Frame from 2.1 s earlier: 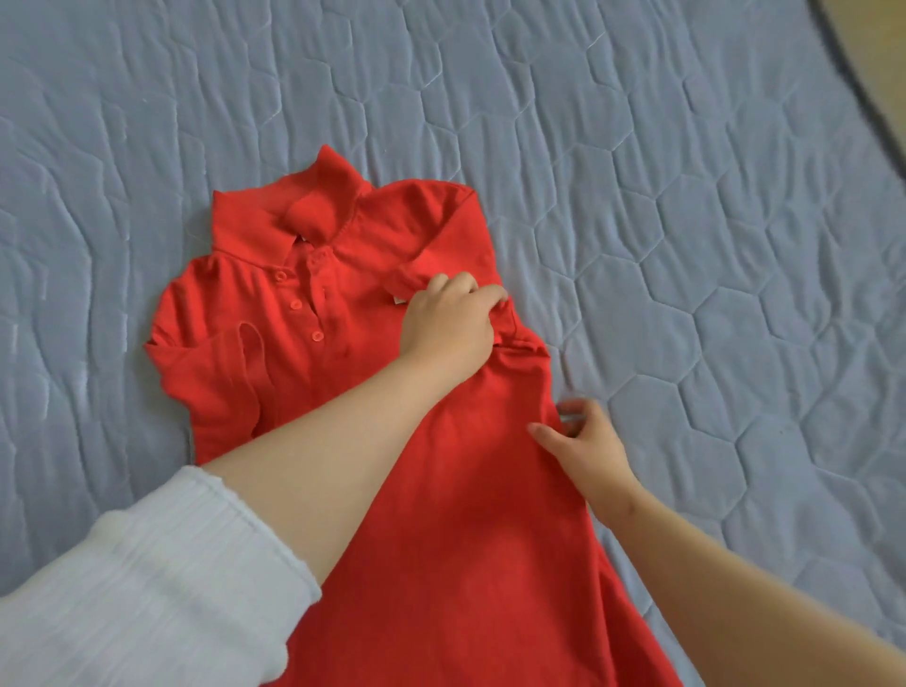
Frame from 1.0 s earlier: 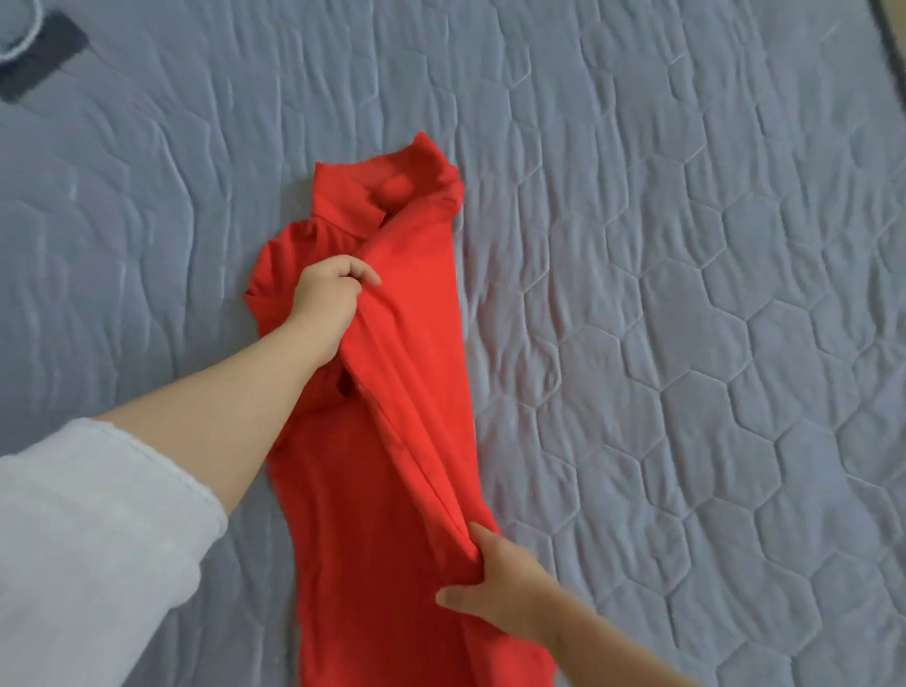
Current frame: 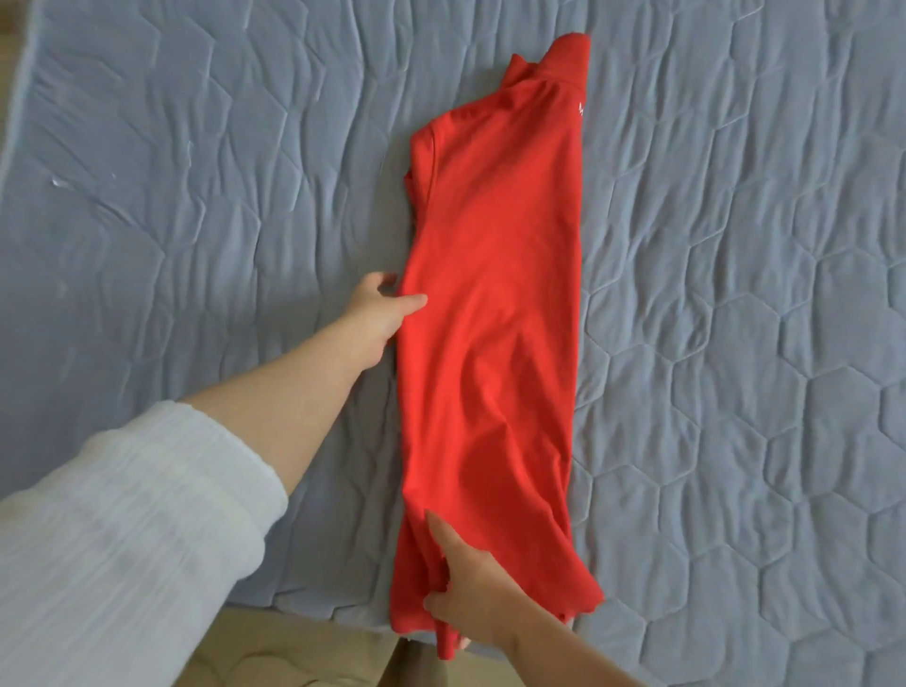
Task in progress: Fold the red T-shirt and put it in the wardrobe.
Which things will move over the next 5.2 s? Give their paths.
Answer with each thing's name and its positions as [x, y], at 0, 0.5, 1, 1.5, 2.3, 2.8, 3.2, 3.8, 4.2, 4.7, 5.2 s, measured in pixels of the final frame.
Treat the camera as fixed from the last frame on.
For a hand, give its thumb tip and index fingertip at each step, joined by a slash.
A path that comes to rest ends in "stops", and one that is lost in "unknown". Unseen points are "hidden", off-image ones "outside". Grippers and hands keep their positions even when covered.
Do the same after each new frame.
red polo T-shirt: [493, 340] [495, 329] [489, 341] [486, 348] [498, 346] [495, 506] outside [545, 569] [519, 395] [500, 348] [514, 462]
left hand: [426, 298]/[403, 279] [442, 474]/[422, 454] [416, 544]/[421, 534] [396, 554]/[398, 546] [429, 592]/[413, 577] outside outside [379, 467]/[366, 540] [411, 274]/[387, 251] [440, 455]/[397, 431] [430, 570]/[417, 557]
right hand: [429, 593]/[420, 498] [493, 557]/[486, 526] [451, 646]/[486, 544] [596, 629]/[572, 575] [561, 584]/[565, 585] outside outside [713, 491]/[743, 528] [683, 326]/[675, 310] [574, 433]/[582, 421] [592, 590]/[593, 597]

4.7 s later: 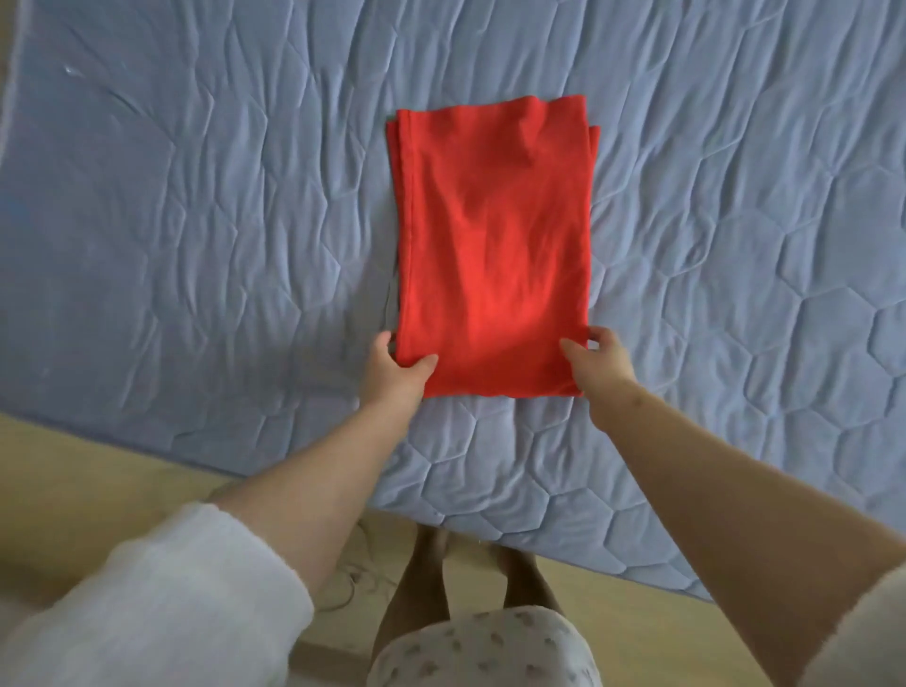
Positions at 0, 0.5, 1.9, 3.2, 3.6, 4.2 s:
red polo T-shirt: [495, 248] [502, 361] [526, 313] [521, 416] [518, 405] [518, 408]
left hand: [433, 351]/[395, 330] [419, 452]/[409, 444] [467, 265]/[461, 251] [448, 403]/[406, 353] [509, 410]/[507, 366] [459, 387]/[427, 341]
right hand: [562, 337]/[573, 330] [565, 478]/[565, 481] [600, 240]/[593, 255] [590, 422]/[626, 411] [521, 399]/[536, 352] [542, 402]/[570, 362]

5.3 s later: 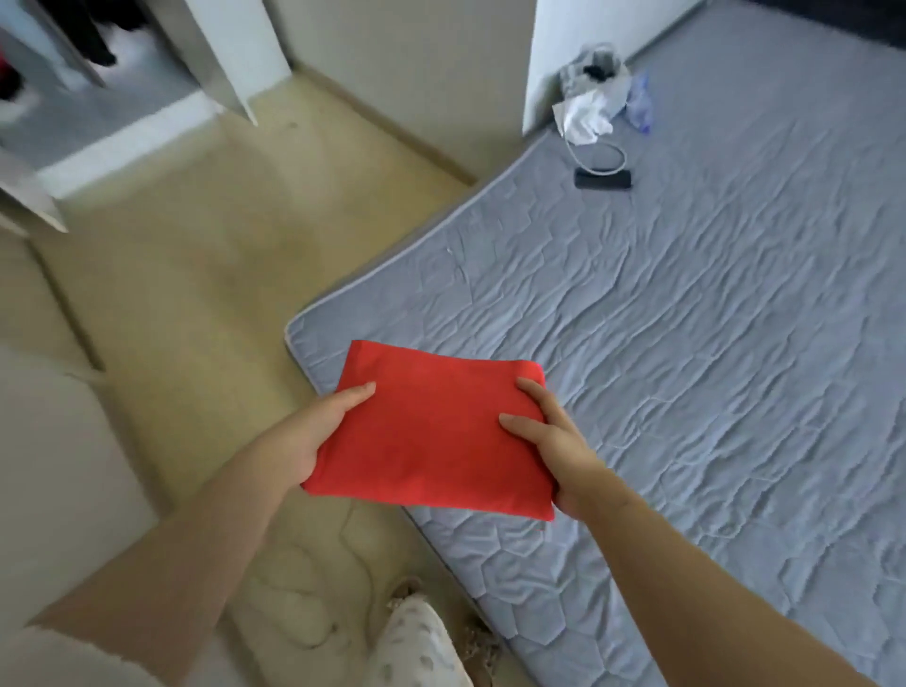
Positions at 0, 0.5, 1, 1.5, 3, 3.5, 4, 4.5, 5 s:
red polo T-shirt: [436, 429] [145, 279] outside outside outside outside outside outside outside
left hand: [380, 387]/[388, 408] [28, 242]/[69, 277] outside outside outside outside outside outside outside
right hand: [494, 417]/[510, 378] [198, 224]/[193, 189] outside outside outside outside outside outside outside

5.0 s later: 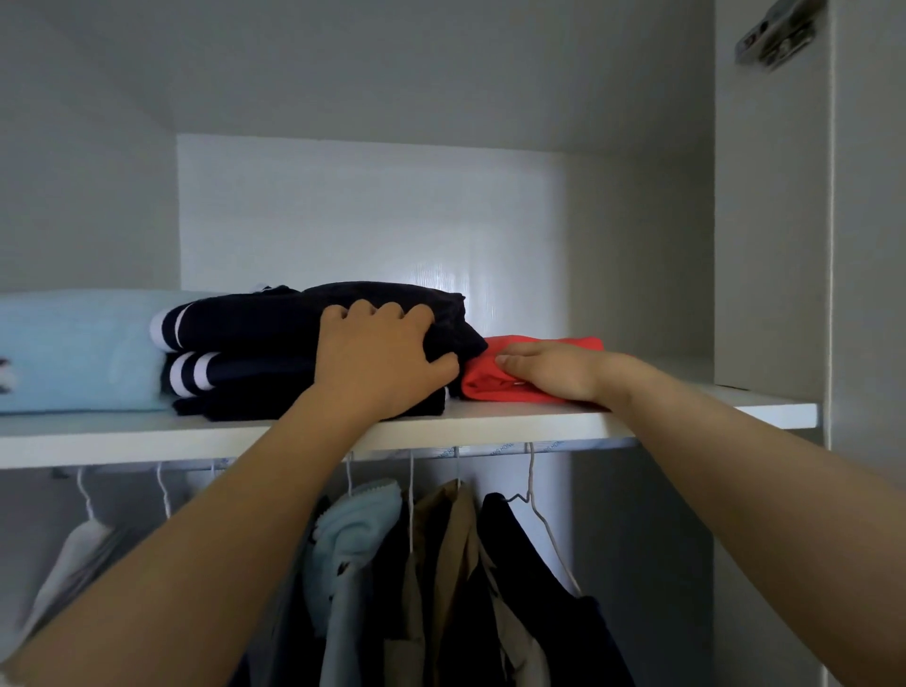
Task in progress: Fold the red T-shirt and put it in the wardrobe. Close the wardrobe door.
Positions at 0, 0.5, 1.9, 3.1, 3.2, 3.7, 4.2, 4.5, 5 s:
red polo T-shirt: [527, 368] [538, 367] [551, 375] stops
white wardrobe door with black knob: outside outside outside outside outside outside [90, 602] [99, 588] [105, 558]

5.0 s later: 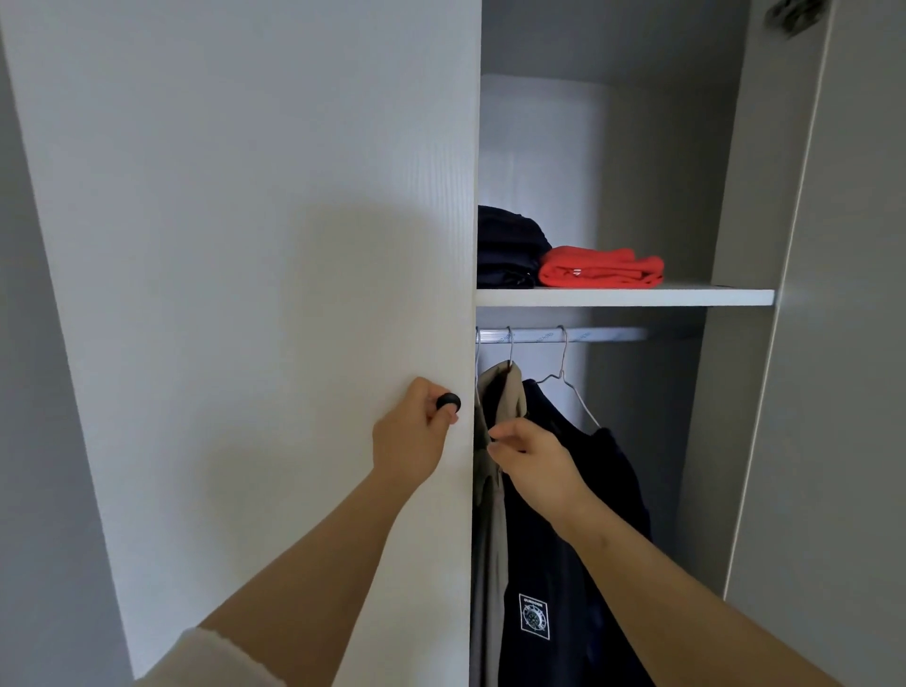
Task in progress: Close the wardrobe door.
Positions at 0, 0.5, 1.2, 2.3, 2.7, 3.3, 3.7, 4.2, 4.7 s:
white wardrobe door with black knob: [835, 404] [835, 404] [835, 404] outside [742, 452] [653, 408] [639, 399] [643, 395] [635, 393]
left hand: [445, 403]/[446, 403] [459, 408]/[444, 368] outside outside [746, 463]/[813, 451] [425, 418]/[406, 350] [436, 432]/[428, 340] [426, 433]/[426, 350] [415, 433]/[424, 349]
right hand: [491, 438]/[485, 427] [530, 435]/[523, 421] outside outside outside [551, 434]/[538, 449] [526, 409]/[514, 424] [515, 400]/[501, 411] [513, 400]/[497, 410]

